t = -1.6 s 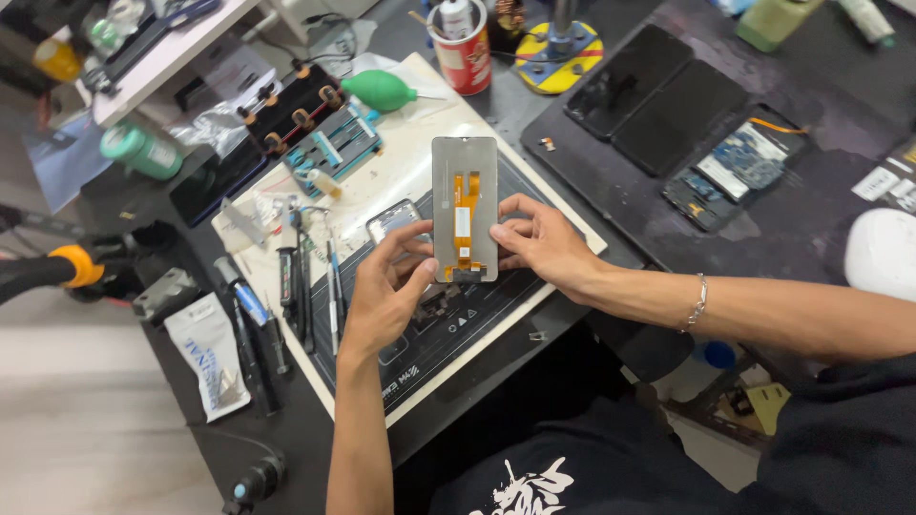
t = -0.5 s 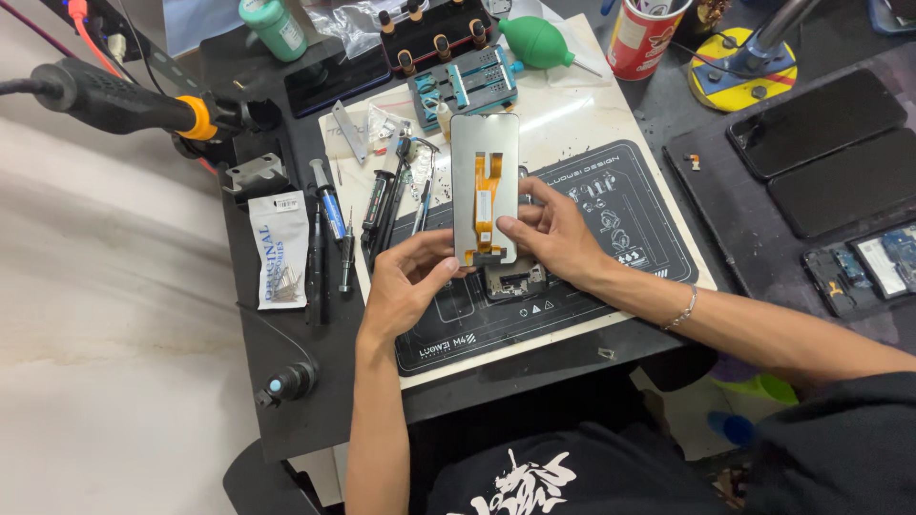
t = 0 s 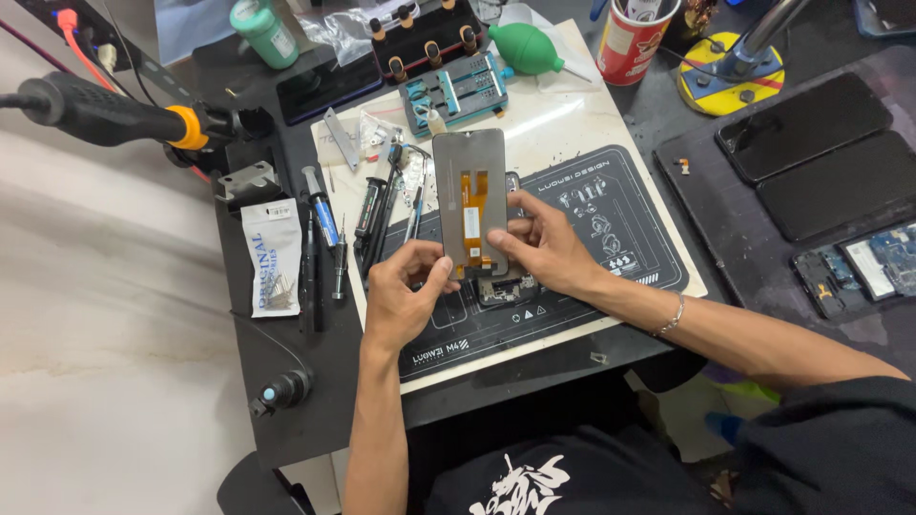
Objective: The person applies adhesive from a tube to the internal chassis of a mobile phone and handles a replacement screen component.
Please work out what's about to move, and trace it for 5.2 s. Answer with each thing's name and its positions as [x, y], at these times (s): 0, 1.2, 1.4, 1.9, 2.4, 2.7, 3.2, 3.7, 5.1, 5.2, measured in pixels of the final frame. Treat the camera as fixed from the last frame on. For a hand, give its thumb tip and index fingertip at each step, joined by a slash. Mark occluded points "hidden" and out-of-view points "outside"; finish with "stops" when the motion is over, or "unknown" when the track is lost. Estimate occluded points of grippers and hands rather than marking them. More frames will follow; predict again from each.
replacement phone screen with orange flex cable: [471, 205] [457, 224] [456, 223] [453, 222] [451, 226] [451, 226] [456, 218] [454, 222] [436, 259] [438, 260]
black and silver phone chassis: [505, 279] [505, 279] [505, 279] [505, 279] [505, 279] [505, 279] [505, 279] [505, 279] [502, 242] [503, 243]
left hand: [449, 259]/[449, 256] [435, 268]/[445, 260] [435, 272]/[443, 259] [440, 283]/[442, 258] [440, 281]/[440, 261] [441, 277]/[441, 262] [446, 290]/[445, 251] [442, 282]/[439, 256] [415, 253]/[415, 249] [417, 253]/[417, 249]
right hand: [492, 237]/[491, 209] [488, 245]/[476, 222] [488, 244]/[476, 223] [486, 246]/[477, 223] [485, 248]/[476, 225] [485, 250]/[475, 224] [487, 242]/[479, 219] [493, 234]/[477, 225] [521, 199]/[522, 174] [525, 200]/[528, 176]

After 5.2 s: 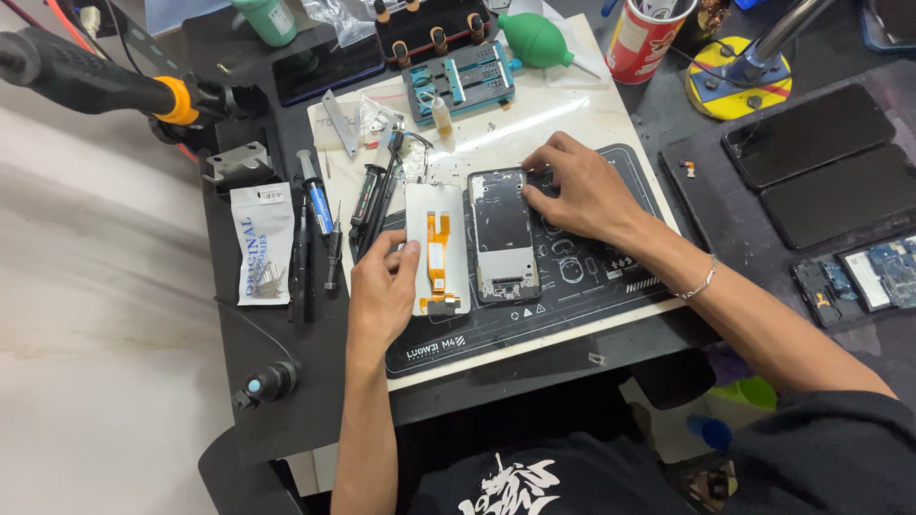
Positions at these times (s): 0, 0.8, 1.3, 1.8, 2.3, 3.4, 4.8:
replacement phone screen with orange flex cable: [437, 250] [451, 249] [457, 249] [453, 256] stops
purple and white adhesive tube: [655, 7] [655, 7] [655, 7] [655, 7] [655, 7] [648, 21] [496, 236]
left hand: [414, 243]/[415, 240] [445, 239]/[417, 249] [450, 233]/[425, 248] [449, 164]/[445, 165] [538, 84]/[533, 91] outside [433, 241]/[434, 232]
right hand: [526, 194]/[530, 170] [538, 200]/[548, 175] [539, 205]/[548, 180] [547, 189]/[553, 156] [631, 99]/[637, 103] [674, 66]/[683, 7] [503, 257]/[490, 240]

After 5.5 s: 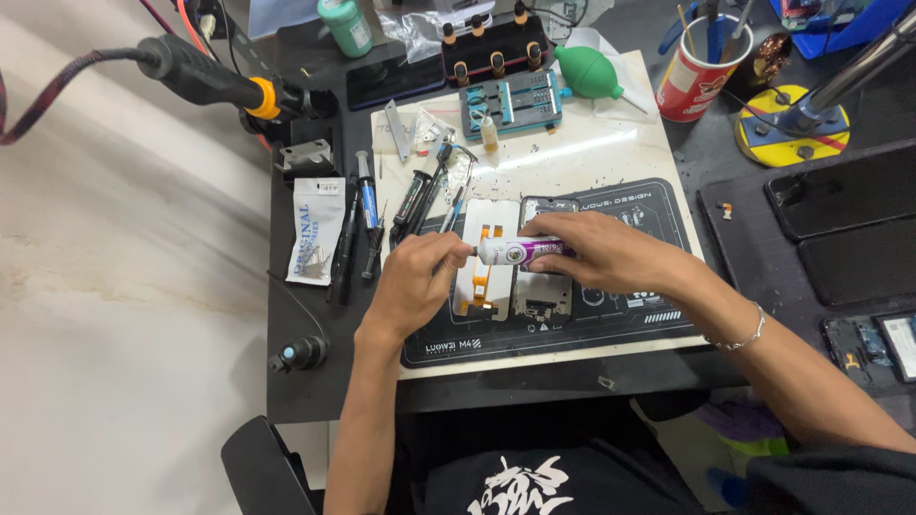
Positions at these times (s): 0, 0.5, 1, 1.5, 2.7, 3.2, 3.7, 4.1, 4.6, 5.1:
purple and white adhesive tube: [524, 252] [533, 236] [541, 233] [544, 231] [522, 255] [522, 255] [522, 260] [520, 258] [521, 261] [528, 257]
left hand: [469, 249]/[467, 251] [442, 250]/[437, 242] [442, 263]/[428, 262] [441, 265]/[428, 261] [457, 255]/[450, 251] [435, 251]/[433, 264] [435, 252]/[440, 265] [458, 260]/[456, 252] [454, 252]/[449, 251] [413, 247]/[423, 256]
right hand: [531, 270]/[525, 242] [537, 256]/[532, 230] [541, 252]/[536, 226] [547, 252]/[538, 223] [529, 275]/[518, 250] [524, 277]/[516, 253] [528, 278]/[515, 252] [528, 277]/[516, 250] [521, 290]/[522, 256] [527, 289]/[524, 254]

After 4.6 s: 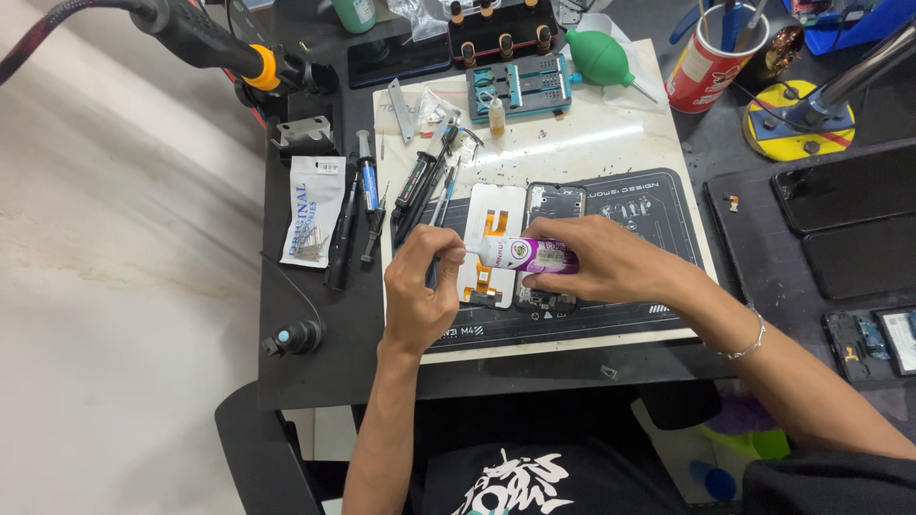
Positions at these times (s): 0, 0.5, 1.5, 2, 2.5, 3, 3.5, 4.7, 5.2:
purple and white adhesive tube: [528, 256] [535, 253] [532, 251] [533, 251] [536, 251] [535, 255] [539, 252] [539, 243] [553, 228]
left hand: [461, 245]/[456, 244] [419, 238]/[428, 248] [462, 243]/[464, 242] [455, 242]/[472, 251] [446, 236]/[452, 251] [472, 248]/[469, 242] [448, 243]/[450, 232] [438, 218]/[441, 241] [441, 227]/[436, 235]
right hand: [528, 287]/[530, 251] [535, 285]/[532, 249] [532, 283]/[530, 248] [534, 283]/[532, 248] [537, 283]/[533, 249] [536, 291]/[531, 254] [539, 289]/[535, 255] [541, 277]/[534, 233] [552, 263]/[551, 224]

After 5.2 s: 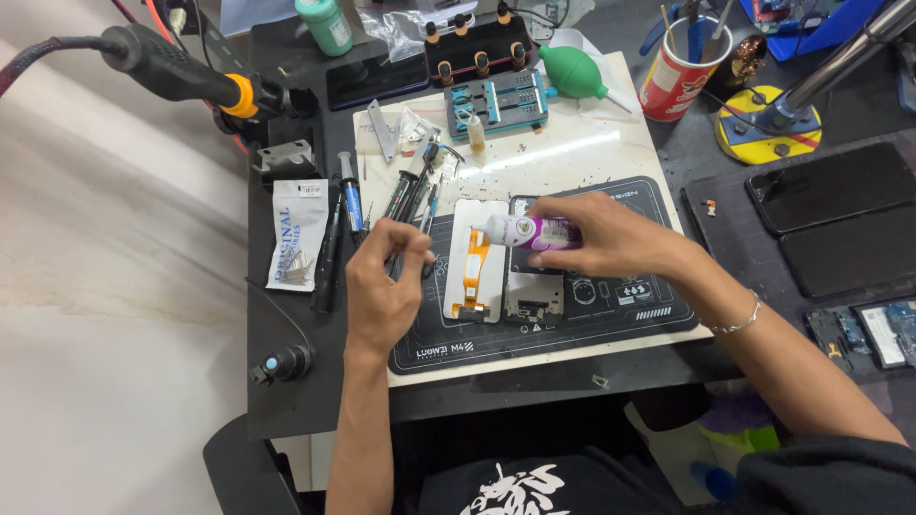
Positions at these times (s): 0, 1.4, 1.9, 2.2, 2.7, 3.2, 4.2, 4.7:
purple and white adhesive tube: [534, 233] [458, 151] [486, 172] [485, 169] [435, 180] [446, 177] [453, 190] [455, 195]
left hand: [424, 238]/[420, 245] [456, 178]/[471, 191] [480, 196]/[490, 214] [478, 194]/[495, 209] [465, 208]/[470, 192] [481, 185]/[480, 179] [480, 193]/[480, 190] [484, 195]/[481, 191]
right hand: [534, 267]/[532, 230] [584, 213]/[586, 186] [572, 215]/[566, 202] [554, 235]/[560, 203] [544, 232]/[545, 201] [540, 232]/[529, 211] [542, 224]/[529, 219] [545, 220]/[525, 212]

